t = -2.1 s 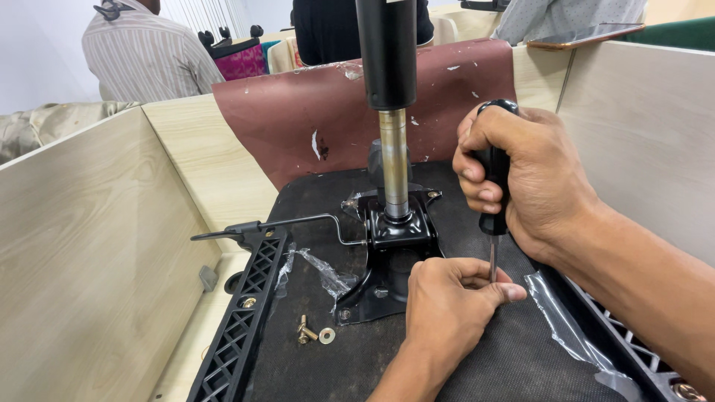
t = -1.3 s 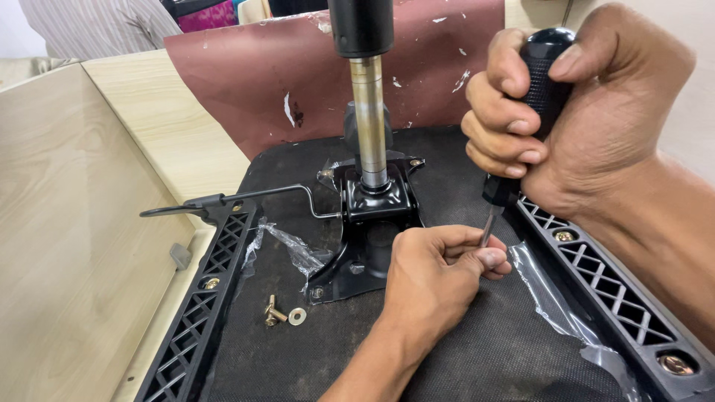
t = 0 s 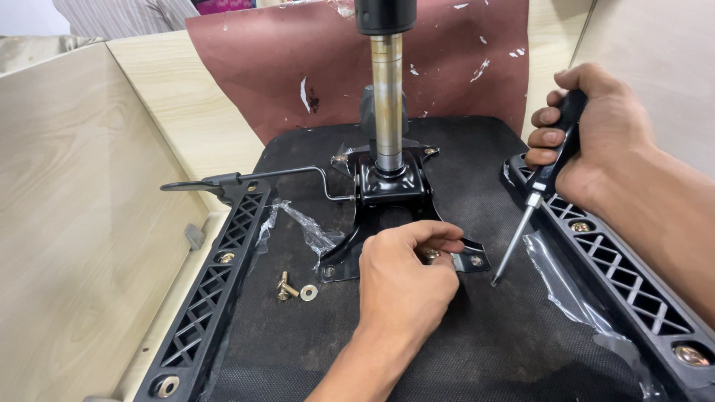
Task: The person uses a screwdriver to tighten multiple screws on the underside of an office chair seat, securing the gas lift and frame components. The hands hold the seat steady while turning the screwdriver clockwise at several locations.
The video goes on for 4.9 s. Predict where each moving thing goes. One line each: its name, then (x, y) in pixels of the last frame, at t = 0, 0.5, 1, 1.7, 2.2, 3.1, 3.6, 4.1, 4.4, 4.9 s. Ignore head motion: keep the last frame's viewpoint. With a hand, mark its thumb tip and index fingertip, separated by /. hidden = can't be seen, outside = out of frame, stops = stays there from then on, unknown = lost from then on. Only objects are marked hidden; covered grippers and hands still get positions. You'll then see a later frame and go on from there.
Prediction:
black-handled screwdriver: (544, 182) (551, 187) (551, 226) (526, 208) (519, 209) outside outside outside outside outside
brass bolt: (430, 257) (431, 255) (431, 258) hidden hidden (465, 274) stops
round-headed brass screw: (690, 355) (690, 355) (690, 355) (690, 355) (690, 355) (684, 361) (677, 359) (699, 357) (713, 366) (689, 361)
left hand: (439, 253)/(457, 230) (445, 253)/(456, 237) (442, 259)/(458, 240) (521, 265)/(510, 245) (518, 259)/(512, 254) (708, 308)/(696, 276) (702, 304)/(695, 291) (706, 306)/(692, 295) outside/(694, 299) (703, 315)/(680, 303)
right hand: (559, 76)/(563, 96) (577, 90)/(581, 107) (588, 143)/(583, 158) (560, 112)/(544, 139) (546, 128)/(529, 148) outside outside/(665, 71) outside outside outside

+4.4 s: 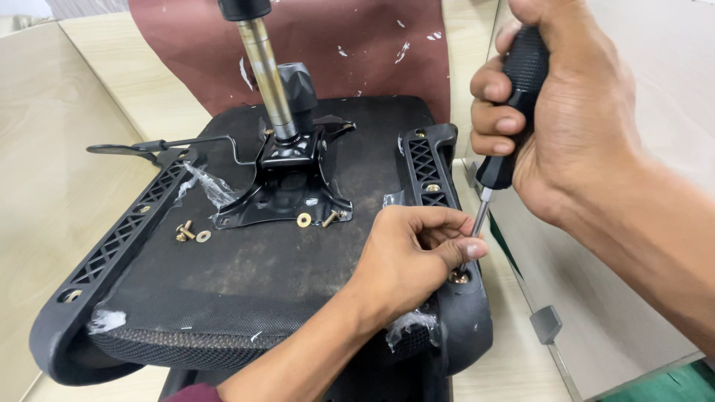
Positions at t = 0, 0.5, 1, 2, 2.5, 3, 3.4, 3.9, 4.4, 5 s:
black-handled screwdriver: (502, 156) (477, 158) (492, 161) (489, 164) (468, 167) (452, 167) (446, 166) (454, 164) (471, 164) (451, 171)
round-headed brass screw: (459, 277) (455, 276) (444, 271) (461, 283) (459, 283) (450, 283) (454, 280) (453, 281) (446, 277) (446, 279)
left hand: (483, 246)/(479, 236) (475, 246)/(472, 240) (470, 250)/(475, 241) (486, 253)/(491, 235) (478, 251)/(485, 246) (469, 236)/(481, 240) (464, 235)/(473, 238) (476, 253)/(469, 256) (454, 236)/(474, 225) (460, 250)/(466, 244)
right hand: outside/(516, 44) (447, 50)/(475, 75) (513, 46)/(536, 83) (558, 45)/(526, 68) (459, 81)/(461, 85) (452, 67)/(437, 91) (415, 91)/(419, 93) (454, 90)/(446, 84) (528, 73)/(496, 77) (467, 90)/(444, 83)

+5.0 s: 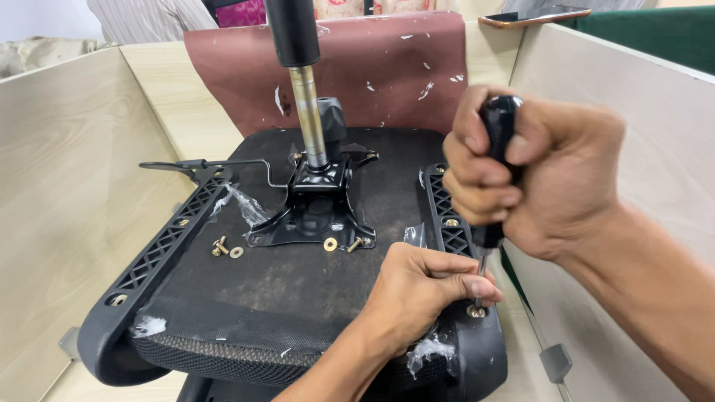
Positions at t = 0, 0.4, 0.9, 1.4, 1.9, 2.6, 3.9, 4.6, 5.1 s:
black-handled screwdriver: (489, 212) (498, 202) (499, 207) (488, 202) (501, 202) (493, 201) (502, 198) (495, 199) (506, 197)
left hand: (488, 284)/(493, 279) (495, 283)/(498, 283) (504, 289)/(511, 285) (501, 287)/(501, 287) (498, 287)/(497, 275) (494, 294)/(489, 280) (487, 285)/(495, 276) (501, 288)/(500, 282) (496, 274)/(505, 269)
right hand: (519, 151)/(496, 141) (493, 111)/(499, 94) (555, 107)/(525, 123) (505, 130)/(479, 115) (504, 123)/(491, 125) (518, 109)/(494, 121) (532, 87)/(506, 121) (581, 92)/(515, 103) (577, 80)/(498, 103)

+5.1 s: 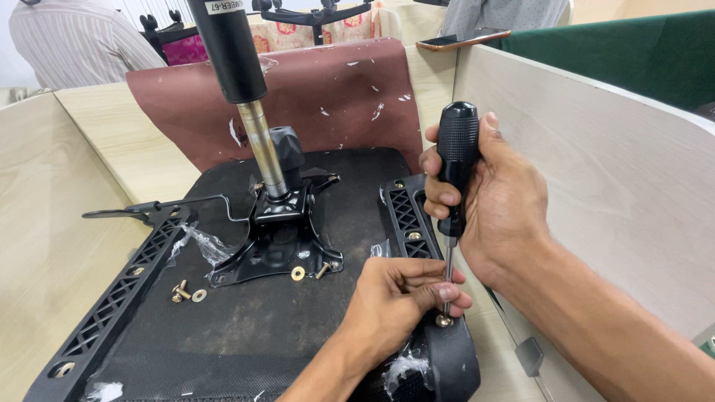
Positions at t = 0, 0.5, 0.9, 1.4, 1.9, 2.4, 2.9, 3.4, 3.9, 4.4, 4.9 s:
round-headed brass screw: (444, 320) (447, 323) (448, 324) (444, 323) (450, 330) (448, 336) (455, 332) (446, 331) (450, 322) (448, 323) (446, 317)
left hand: (456, 285)/(464, 279) (458, 290)/(461, 295) (461, 290)/(463, 292) (462, 302)/(459, 287) (466, 304)/(469, 289) (464, 304)/(472, 289) (464, 297)/(468, 291) (461, 297)/(469, 286) (469, 298)/(466, 287) (460, 298)/(463, 293) (457, 292)/(454, 266)
right hand: (492, 106)/(431, 130) (425, 140)/(433, 119) (428, 138)/(421, 123) (462, 123)/(420, 121) (456, 127)/(444, 138) (453, 123)/(447, 150) (430, 138)/(432, 120) (454, 135)/(445, 161) (426, 138)/(435, 115) (450, 120)/(418, 129) (458, 121)/(457, 140)

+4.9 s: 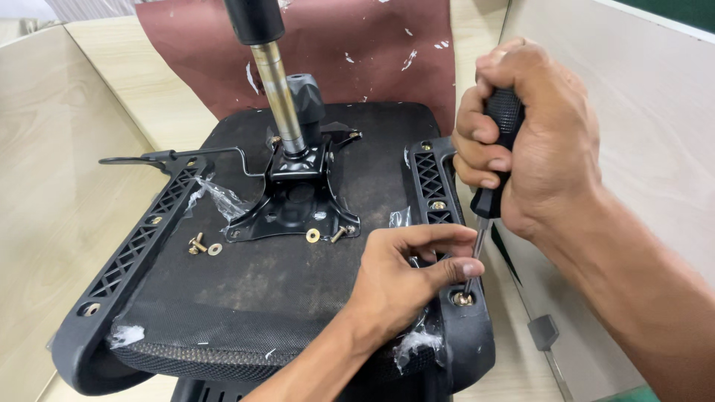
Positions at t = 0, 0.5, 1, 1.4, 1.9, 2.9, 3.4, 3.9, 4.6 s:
black-handled screwdriver: (490, 184) (479, 181) (481, 179) (486, 187) (472, 177) (478, 179) (479, 181) (475, 191) (480, 180)
left hand: (476, 268)/(474, 239) (475, 267)/(482, 263) (479, 272)/(484, 266) (484, 270)/(490, 256) (479, 274)/(482, 265) (486, 273)/(486, 268) (474, 268)/(483, 262) (487, 277)/(500, 264) (483, 270)/(494, 259)
right hand: (501, 65)/(497, 91) (496, 92)/(472, 72) (490, 74)/(457, 86) (478, 91)/(486, 123) (452, 92)/(485, 46) (509, 84)/(496, 77) (503, 69)/(469, 80) (497, 70)/(464, 106) (484, 34)/(478, 78)

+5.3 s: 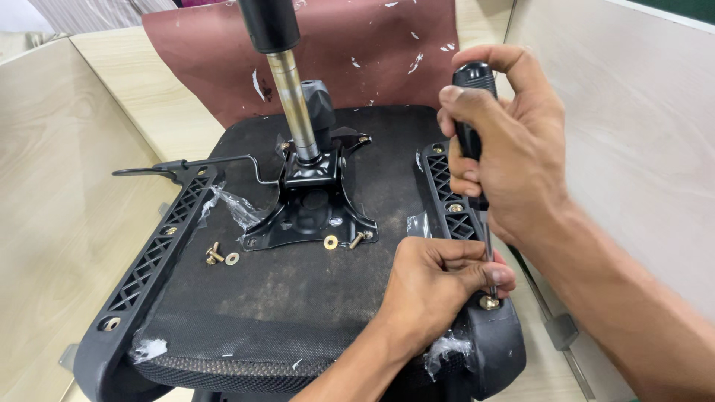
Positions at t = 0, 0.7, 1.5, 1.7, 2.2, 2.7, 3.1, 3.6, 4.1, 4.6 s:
black-handled screwdriver: (479, 184) (483, 199) (515, 186) (520, 186) (516, 192) (520, 196) (523, 196) (522, 198) (534, 199) (537, 201)
round-headed brass screw: (489, 303) (487, 303) (489, 329) (507, 349) (527, 358) (521, 352) (534, 352) (543, 368) (539, 348) (544, 351)
left hand: (501, 270)/(507, 272) (483, 252)/(494, 242) (504, 250)/(510, 240) (511, 251)/(511, 239) (501, 254)/(500, 238) (505, 258)/(503, 241) (505, 260)/(503, 245) (513, 273)/(516, 258) (516, 277)/(511, 264) (510, 284)/(505, 266)
right hand: (454, 96)/(463, 68) (479, 123)/(481, 99) (511, 161)/(567, 26) (513, 161)/(571, 17) (512, 177)/(558, 38) (515, 180)/(566, 44) (522, 187)/(568, 47) (546, 133)/(562, 54) (553, 133)/(609, 47) (532, 133)/(611, 41)

